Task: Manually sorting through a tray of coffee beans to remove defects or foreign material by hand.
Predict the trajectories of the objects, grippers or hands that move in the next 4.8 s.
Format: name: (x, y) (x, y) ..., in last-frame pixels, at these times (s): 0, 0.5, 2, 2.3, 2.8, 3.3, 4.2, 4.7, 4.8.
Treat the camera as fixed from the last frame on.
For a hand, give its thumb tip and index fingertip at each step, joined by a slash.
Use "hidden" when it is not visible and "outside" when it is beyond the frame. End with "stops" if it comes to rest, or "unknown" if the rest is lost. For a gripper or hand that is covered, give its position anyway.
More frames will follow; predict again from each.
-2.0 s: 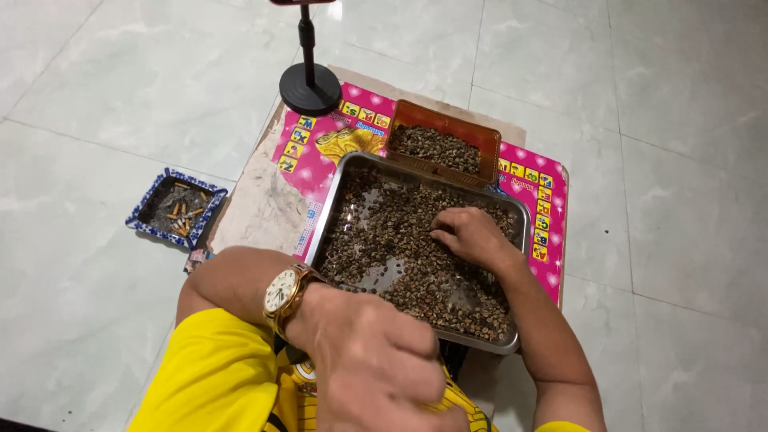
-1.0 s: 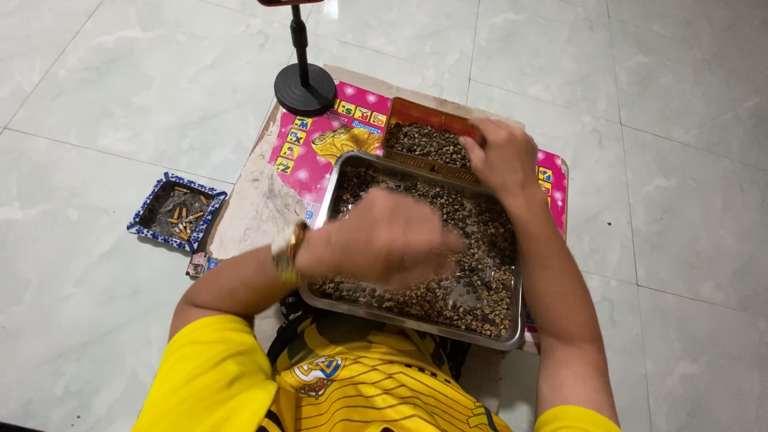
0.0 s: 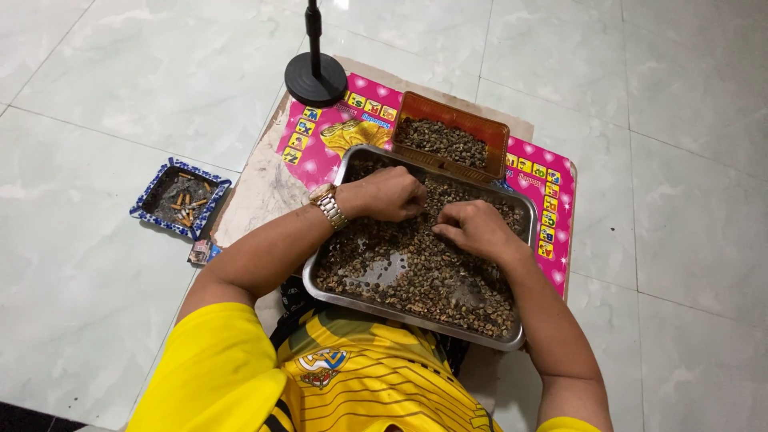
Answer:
left hand: (419, 212)/(417, 210) (453, 146)/(455, 145) (425, 209)/(428, 208) (428, 197)/(432, 196) (449, 164)/(451, 152) (424, 220)/(411, 214) (456, 141)/(455, 138) (420, 221)/(416, 221) (419, 217)/(409, 221)
right hand: (440, 230)/(443, 226) (439, 235)/(438, 232) (477, 140)/(478, 130) (467, 185)/(466, 171) (442, 246)/(442, 241) (446, 222)/(443, 220) (441, 229)/(445, 217) (442, 227)/(443, 223) (443, 222)/(442, 220)

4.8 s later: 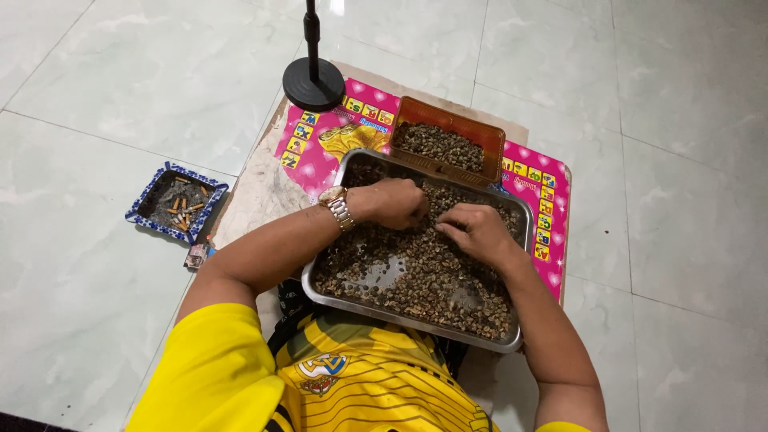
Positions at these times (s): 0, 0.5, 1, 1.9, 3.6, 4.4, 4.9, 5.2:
left hand: (415, 219)/(406, 223) (416, 224)/(408, 225) (413, 236)/(408, 229) (446, 160)/(445, 155) (403, 228)/(397, 229) (419, 226)/(421, 210) (409, 247)/(408, 246) (427, 225)/(426, 227)
right hand: (440, 224)/(439, 222) (445, 220)/(443, 217) (475, 153)/(479, 137) (440, 240)/(439, 238) (435, 301)/(423, 266) (427, 260)/(439, 221) (434, 245)/(437, 243) (440, 229)/(441, 232)

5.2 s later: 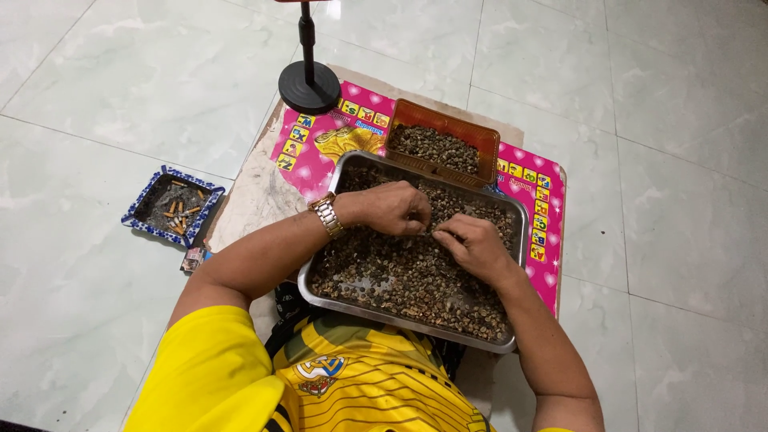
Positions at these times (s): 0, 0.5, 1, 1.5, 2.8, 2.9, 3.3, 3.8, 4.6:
small bunch of coffee beans: (434, 233) (463, 228) (458, 229) (453, 231) hidden hidden (466, 227) stops
left hand: (425, 227)/(424, 229) (416, 212)/(412, 222) (413, 232)/(406, 233) (421, 220)/(424, 217) (414, 243)/(417, 231) (412, 242)/(413, 235) (427, 218)/(423, 227) (413, 237)/(421, 218) (414, 212)/(426, 210)
right hand: (438, 230)/(439, 234) (469, 215)/(457, 219) (435, 249)/(432, 246) (454, 232)/(445, 226) (438, 240)/(440, 239) (440, 233)/(439, 238) (465, 218)/(463, 235) (425, 261)/(423, 236) (468, 224)/(461, 222)

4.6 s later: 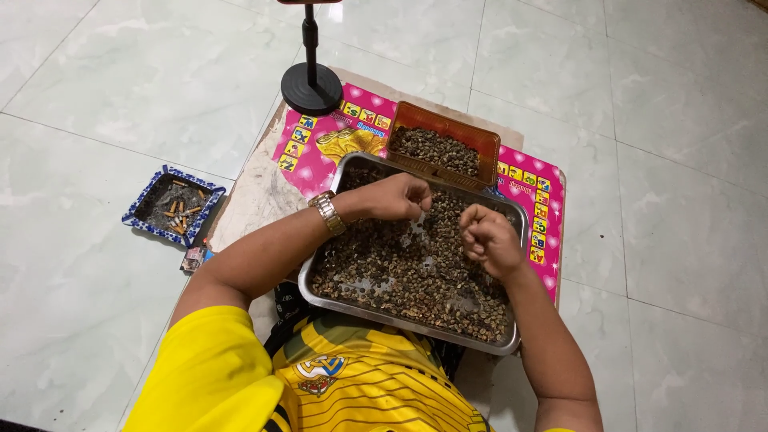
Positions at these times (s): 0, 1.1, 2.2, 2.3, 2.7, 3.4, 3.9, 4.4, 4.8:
small bunch of coffee beans: (421, 214) (420, 210) (425, 229) (426, 222) (424, 229) (420, 226) (417, 224) (412, 242) (415, 229)
small bunch of coffee beans: (467, 228) hidden hidden hidden (444, 240) (437, 239) (448, 235) stops
left hand: (414, 212)/(426, 210) (418, 208)/(415, 210) (424, 228)/(415, 235) (427, 220)/(413, 228) (425, 231)/(404, 231) (408, 238)/(407, 240) (422, 217)/(415, 227) (414, 244)/(413, 241) (405, 242)/(404, 241)
right hand: (468, 224)/(461, 222) (424, 268)/(427, 251) (433, 257)/(431, 237) (431, 263)/(429, 247) (444, 242)/(442, 244) (439, 246)/(434, 237) (433, 255)/(431, 249) (455, 224)/(461, 242) (424, 268)/(425, 254)

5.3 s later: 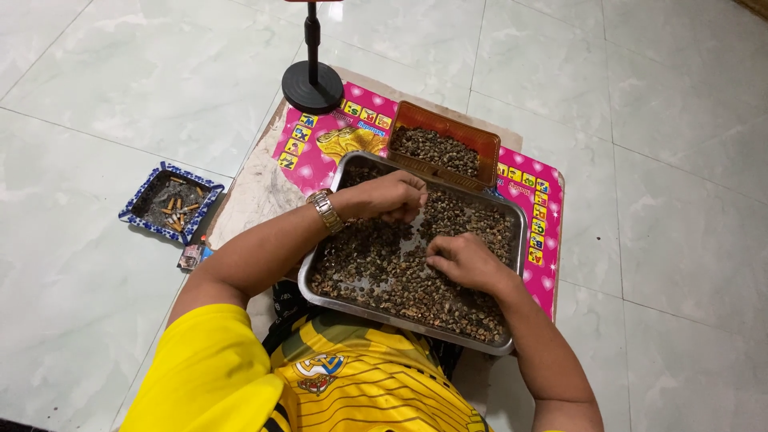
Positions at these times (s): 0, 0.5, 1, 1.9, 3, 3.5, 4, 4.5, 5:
small bunch of coffee beans: (419, 210) (417, 223) (416, 235) (427, 227) hidden hidden hidden hidden hidden
small bunch of coffee beans: (447, 236) (440, 239) (438, 247) (433, 262) hidden hidden hidden hidden hidden
left hand: (420, 203)/(417, 213) (402, 258)/(408, 252) (413, 235)/(407, 240) (429, 225)/(405, 227) (390, 251)/(390, 222) (402, 248)/(413, 247) (427, 215)/(428, 218) (428, 207)/(430, 206) (417, 224)/(420, 215)
right hand: (431, 260)/(431, 258) (439, 238)/(450, 254) (428, 270)/(423, 265) (435, 267)/(432, 265) (449, 277)/(455, 247) (438, 260)/(433, 247) (442, 228)/(437, 220) stops

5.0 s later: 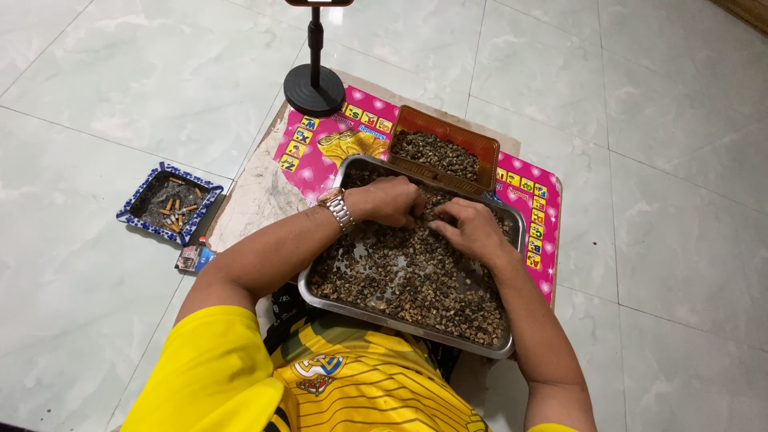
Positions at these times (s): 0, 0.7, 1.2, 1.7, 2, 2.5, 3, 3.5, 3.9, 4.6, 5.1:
left hand: (414, 224)/(417, 216) (427, 195)/(419, 202) (414, 221)/(411, 218) (425, 201)/(418, 208) (414, 220)/(412, 217) (423, 208)/(417, 212) (426, 202)/(422, 202) (409, 219)/(405, 221) (429, 193)/(420, 202) (411, 227)/(411, 224) (423, 202)/(419, 209)
right hand: (436, 226)/(437, 220) (446, 213)/(445, 213) (450, 220)/(442, 219) (442, 218)/(440, 215) (439, 226)/(437, 212) (439, 224)/(435, 216) (444, 225)/(440, 216) (447, 219)/(439, 206) (453, 216)/(441, 209) (438, 232)/(436, 228) (438, 225)/(436, 217)

